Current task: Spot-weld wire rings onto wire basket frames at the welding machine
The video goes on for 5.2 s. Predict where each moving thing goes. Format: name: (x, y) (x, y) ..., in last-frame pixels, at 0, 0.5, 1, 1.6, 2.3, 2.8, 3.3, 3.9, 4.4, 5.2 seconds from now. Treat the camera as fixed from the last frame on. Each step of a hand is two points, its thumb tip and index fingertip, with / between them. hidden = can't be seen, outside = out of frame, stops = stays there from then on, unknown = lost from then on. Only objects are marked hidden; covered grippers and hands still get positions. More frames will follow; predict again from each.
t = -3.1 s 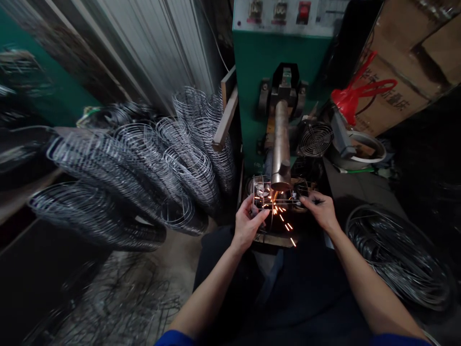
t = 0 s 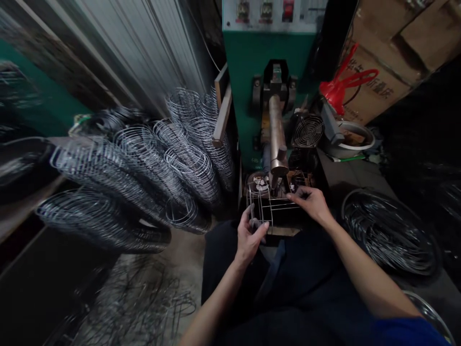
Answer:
wire basket frame: (268, 206) (268, 200) (269, 196) (271, 198) (273, 252) (271, 219) (270, 197) (273, 195) stops
oval wire ring: (274, 207) (274, 201) (275, 198) (277, 199) (285, 261) (278, 216) (276, 206) (280, 201) (281, 198) hidden
left hand: (267, 222)/(253, 205) (270, 215)/(256, 200) (270, 209)/(257, 196) (270, 213)/(255, 198) (268, 277)/(257, 253) (258, 230)/(249, 218) (267, 211)/(250, 197) (271, 209)/(254, 195) (273, 207)/(256, 192) (275, 211)/(255, 192)
right hand: (288, 195)/(298, 202) (288, 189)/(298, 196) (289, 184)/(298, 191) (296, 186)/(303, 192) (302, 244)/(298, 238) (305, 215)/(308, 216) (302, 190)/(312, 197) (301, 189)/(312, 195) (303, 187)/(312, 194) (296, 192)/(301, 199)

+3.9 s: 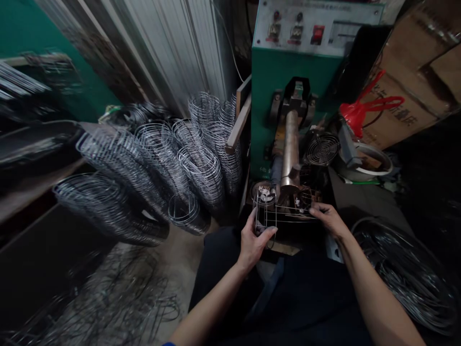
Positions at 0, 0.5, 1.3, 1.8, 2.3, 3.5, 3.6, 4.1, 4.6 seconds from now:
wire basket frame: (278, 210) (280, 208) (281, 211) (278, 205) (278, 201) (287, 306) (286, 306) (284, 295) (279, 281)
left hand: (275, 226)/(258, 207) (277, 224)/(260, 204) (278, 230)/(260, 205) (278, 223)/(259, 200) (279, 218)/(260, 196) (266, 261)/(267, 244) (270, 252)/(274, 242) (271, 233)/(275, 231) (263, 215)/(265, 218)
right hand: (309, 210)/(320, 218) (311, 208)/(320, 216) (303, 212)/(307, 221) (297, 207)/(303, 214) (297, 202)/(303, 210) (292, 255)/(287, 249) (296, 254)/(291, 244) (299, 237)/(295, 226) (293, 219)/(290, 215)

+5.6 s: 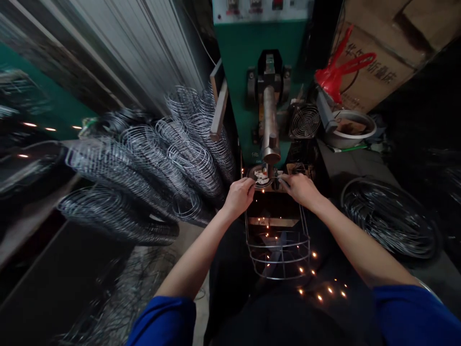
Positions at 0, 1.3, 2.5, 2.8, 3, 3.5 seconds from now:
wire basket frame: (277, 234) (284, 220) (266, 206) (268, 205) (266, 203) (259, 195)
small wire piece: hidden hidden (419, 272) (324, 204) (291, 192) (277, 186)
left hand: (254, 185)/(256, 189) (275, 227)/(267, 213) (267, 223)/(251, 212) (266, 221)/(251, 211) (263, 220)/(248, 209) (258, 213)/(243, 204)
right hand: (280, 182)/(279, 181) (399, 249)/(394, 246) (410, 262)/(408, 264) (326, 204)/(323, 202) (291, 200)/(285, 198) (278, 195)/(272, 193)

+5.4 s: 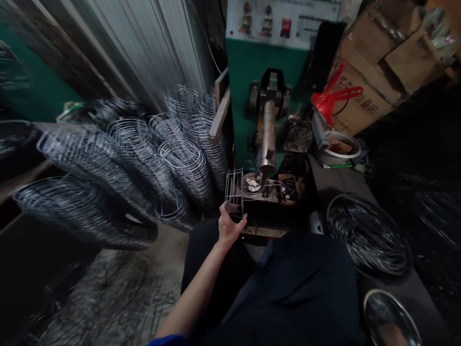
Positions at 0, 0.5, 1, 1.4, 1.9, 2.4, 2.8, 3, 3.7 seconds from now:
wire basket frame: (247, 192) (253, 208) (275, 265) (264, 256) (257, 226) (247, 208) (243, 197) (243, 195) (243, 189)
small wire piece: hidden hidden (383, 276) (319, 244) (281, 218) (268, 201) (266, 189) (265, 187) (268, 185)
left hand: (245, 215)/(230, 201) (247, 232)/(233, 218) (256, 260)/(259, 269) (247, 263)/(251, 264) (245, 233)/(245, 228) (236, 217)/(233, 211) (235, 209)/(231, 203) (233, 206)/(231, 201) (232, 195)/(231, 195)

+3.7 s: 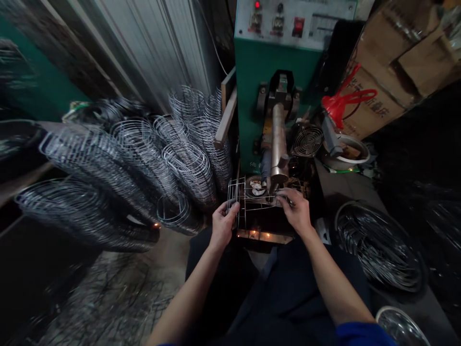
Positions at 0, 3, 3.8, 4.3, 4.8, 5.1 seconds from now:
wire basket frame: (251, 199) hidden (180, 205) stops
wire basket frame: hidden (258, 239) (266, 237) (265, 224) (267, 215) (266, 209)
oval wire ring: hidden (374, 244) (306, 221) (277, 220) (277, 214) (276, 210)
left hand: (239, 204)/(238, 202) (247, 259)/(245, 246) (259, 247)/(253, 229) (250, 232)/(246, 218) (255, 220)/(249, 207) (255, 213)/(250, 202)
right hand: (279, 198)/(277, 197) (368, 250)/(370, 248) (342, 227)/(340, 239) (304, 220)/(317, 233) (299, 212)/(311, 223) (298, 206)/(311, 217)

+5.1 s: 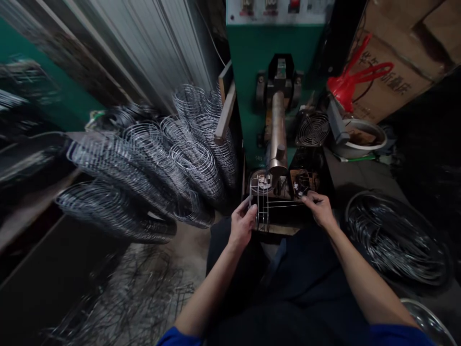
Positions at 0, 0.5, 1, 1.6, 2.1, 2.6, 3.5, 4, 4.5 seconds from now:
wire basket frame: (269, 202) (272, 194) (273, 189) (274, 192) (275, 190) (274, 204) (272, 202) (272, 200) (273, 197)
oval wire ring: (279, 202) (280, 193) (281, 190) (283, 187) (290, 189) hidden hidden hidden hidden
oval wire ring: hidden hidden hidden hidden (389, 229) (348, 204) (284, 204) stops
left hand: (257, 206)/(253, 196) (259, 197)/(256, 187) (261, 191)/(257, 183) (264, 190)/(260, 183) (270, 194)/(264, 188) (267, 211)/(260, 199) (259, 208)/(255, 198) stops
right hand: (302, 197)/(316, 208) (303, 189)/(317, 199) (304, 186)/(318, 196) (303, 183)/(311, 193) (370, 229)/(375, 229) (397, 206)/(401, 218) (310, 189)/(319, 201) (310, 188)/(317, 199) (310, 187)/(317, 198)

